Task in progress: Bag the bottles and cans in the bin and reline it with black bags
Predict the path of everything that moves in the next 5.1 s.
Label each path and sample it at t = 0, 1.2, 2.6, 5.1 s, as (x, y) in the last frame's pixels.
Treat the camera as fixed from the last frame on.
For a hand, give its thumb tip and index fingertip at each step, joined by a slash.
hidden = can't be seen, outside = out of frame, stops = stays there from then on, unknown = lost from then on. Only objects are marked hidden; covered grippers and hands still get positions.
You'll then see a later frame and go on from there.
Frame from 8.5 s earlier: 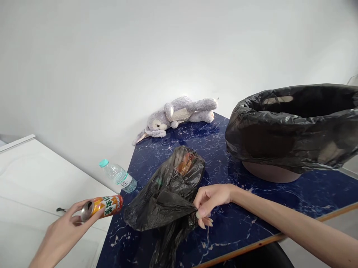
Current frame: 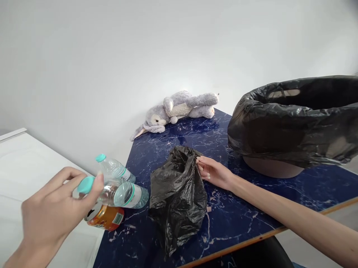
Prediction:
clear water bottle with teal cap: (115, 193) (121, 178) stops
black plastic bag: (178, 197) (175, 201) (186, 206) (193, 204)
left hand: (99, 170)/(84, 187) (113, 168)/(101, 164) (174, 211)/(172, 188) (140, 235)/(152, 222)
right hand: (199, 159)/(197, 164) (212, 224)/(229, 221) (206, 162)/(211, 160) (240, 206)/(217, 195)

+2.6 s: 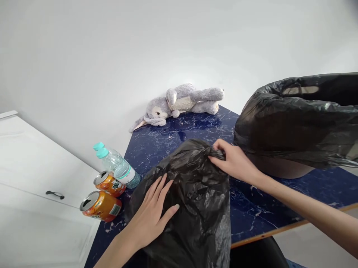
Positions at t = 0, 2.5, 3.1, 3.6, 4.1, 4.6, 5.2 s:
black plastic bag: (187, 201) (195, 200) (195, 184) (198, 180) (197, 188) (195, 188) (194, 191)
left hand: (174, 205)/(172, 182) (139, 228)/(152, 216) (160, 159)/(160, 145) (206, 187)/(207, 168) (184, 188)/(182, 170) (165, 188)/(164, 172) (155, 212)/(142, 205)
right hand: (210, 157)/(216, 155) (242, 204)/(219, 192) (240, 179)/(233, 174) (222, 177)/(214, 158) (210, 184)/(203, 168) (210, 185)/(203, 169) (201, 199)/(191, 178)

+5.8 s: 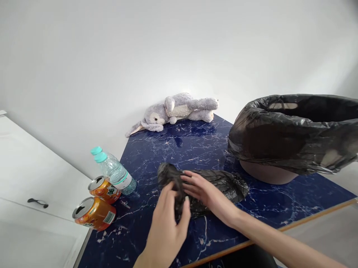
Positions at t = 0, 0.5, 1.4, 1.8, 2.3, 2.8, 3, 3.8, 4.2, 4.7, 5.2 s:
black plastic bag: (201, 188) (218, 179) (226, 183) (220, 175) (213, 167) (208, 153) (206, 149) (203, 140) (204, 138) (219, 137) (220, 136)
left hand: (186, 199)/(186, 191) (232, 222)/(231, 190) (241, 252)/(250, 258) (186, 170)/(192, 172) (175, 166)/(181, 169) (176, 165)/(182, 170) (177, 165)/(182, 170) (180, 166)/(185, 172) stops
right hand: (193, 177)/(181, 168) (223, 171)/(224, 151) (204, 202)/(201, 178) unknown

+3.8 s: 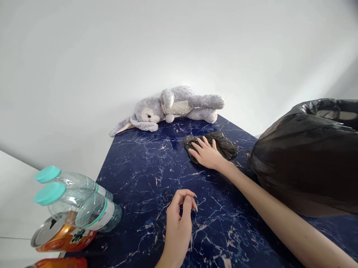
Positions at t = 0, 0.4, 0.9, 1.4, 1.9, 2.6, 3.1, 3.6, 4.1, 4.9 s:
black plastic bag: (211, 147) (213, 146) (230, 145) (231, 143) (233, 143) (232, 142) (211, 169) (197, 193) (193, 187) (203, 162)
left hand: (190, 193)/(196, 200) (192, 192)/(198, 200) (193, 194)/(198, 202) (193, 194)/(197, 202) (194, 194)/(199, 202) (196, 195)/(200, 203) (184, 198)/(180, 178) (176, 181)/(178, 185) (176, 189)/(179, 181) (154, 179)/(161, 180)
right hand: (190, 153)/(191, 144) (182, 159)/(187, 150) (202, 155)/(205, 149) (199, 156)/(208, 151) (206, 156)/(212, 150) (206, 152)/(211, 147) (205, 204)/(196, 185) (212, 207)/(195, 179) (187, 203)/(182, 183) (186, 173)/(186, 161)

